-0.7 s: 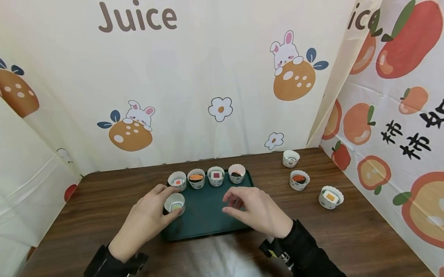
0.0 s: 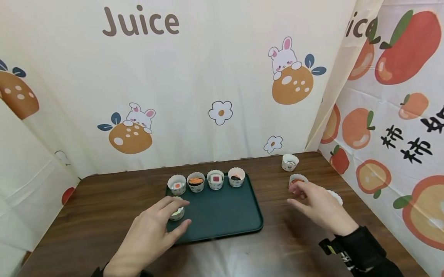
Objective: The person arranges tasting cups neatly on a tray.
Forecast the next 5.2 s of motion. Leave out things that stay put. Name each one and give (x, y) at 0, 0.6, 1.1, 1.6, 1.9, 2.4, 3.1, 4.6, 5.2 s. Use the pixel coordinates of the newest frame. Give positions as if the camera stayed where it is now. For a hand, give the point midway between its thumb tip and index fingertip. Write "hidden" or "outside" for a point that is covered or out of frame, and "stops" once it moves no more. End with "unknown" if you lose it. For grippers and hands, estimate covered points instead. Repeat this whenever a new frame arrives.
paper cup with yellow-centered sushi roll: (334, 199) (334, 199) (329, 201) (329, 201) (328, 200) (331, 202) (316, 194) (251, 183) (241, 191)
left hand: (189, 215) (187, 214) (186, 215) (185, 213) (185, 213) (184, 213) (185, 212) (205, 198) (215, 196)
right hand: (289, 198) (328, 194) (331, 200) (332, 202) (330, 201) (332, 203) (315, 196) (245, 186) (233, 194)

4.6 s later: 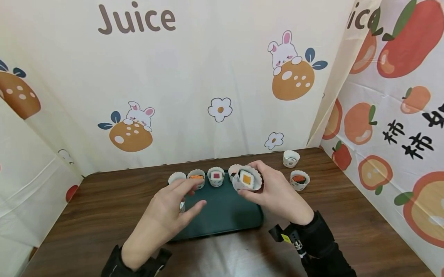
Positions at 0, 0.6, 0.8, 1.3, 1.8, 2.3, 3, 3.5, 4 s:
paper cup with yellow-centered sushi roll: (247, 180) (237, 189) (233, 192) (229, 195) (227, 195) (226, 194) (221, 193) (213, 195) (211, 196)
left hand: (203, 195) (214, 194) stops
right hand: (244, 183) (232, 191) (229, 195) (224, 198) (223, 198) (224, 198) (226, 194) (224, 197) (223, 201)

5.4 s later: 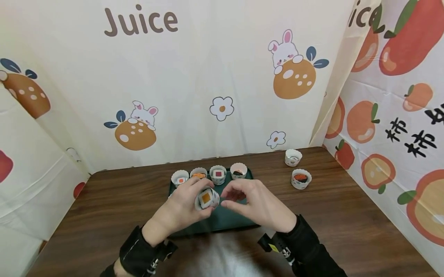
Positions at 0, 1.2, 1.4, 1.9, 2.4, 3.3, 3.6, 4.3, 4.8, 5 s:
left hand: (212, 199) (207, 200) (207, 201) (206, 202) (206, 202) (205, 189) (200, 189) (196, 195) stops
right hand: (222, 204) (233, 195) (233, 195) (234, 195) (233, 195) (235, 194) (236, 192) (252, 186) (289, 174) (299, 175)

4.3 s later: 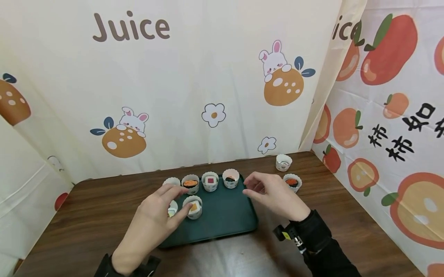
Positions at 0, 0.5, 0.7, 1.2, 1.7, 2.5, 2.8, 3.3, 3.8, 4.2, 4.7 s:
paper cup with red roe sushi: (292, 183) (292, 183) (292, 183) (291, 184) (289, 184) (285, 184) (278, 182) (265, 181) (253, 186) (244, 188) (233, 195)
right hand: (245, 191) (280, 178) (289, 179) (291, 184) (292, 186) (285, 187) (277, 184) (263, 182) (250, 189) (240, 192) (230, 199)

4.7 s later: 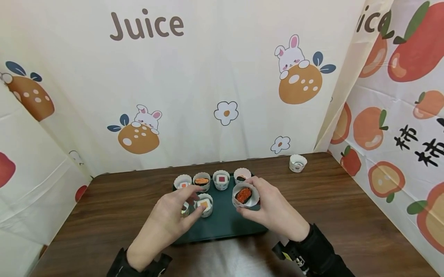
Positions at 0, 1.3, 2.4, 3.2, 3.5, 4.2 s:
paper cup with red roe sushi: (245, 196) (241, 200) (228, 199) stops
left hand: (204, 202) (231, 201) (230, 199) (234, 198) stops
right hand: (241, 200) (237, 204) (236, 204) (237, 205) (240, 204) (251, 196)

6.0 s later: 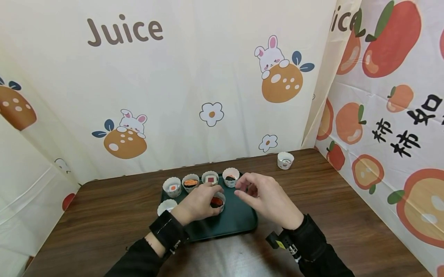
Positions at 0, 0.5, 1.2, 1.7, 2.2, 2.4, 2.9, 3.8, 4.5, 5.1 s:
paper cup with white sushi roll: (285, 160) (285, 160) (285, 160) (285, 160) (285, 160) (285, 160) (283, 161) (284, 161) (275, 168) (261, 176)
left hand: (222, 203) (220, 198) (202, 202) (199, 203) (198, 204) (198, 205) (201, 206) (200, 206) (198, 204) (197, 199)
right hand: (236, 194) (236, 193) (248, 182) (272, 168) (288, 159) (290, 160) (287, 162) (286, 163) (276, 169) (262, 178)

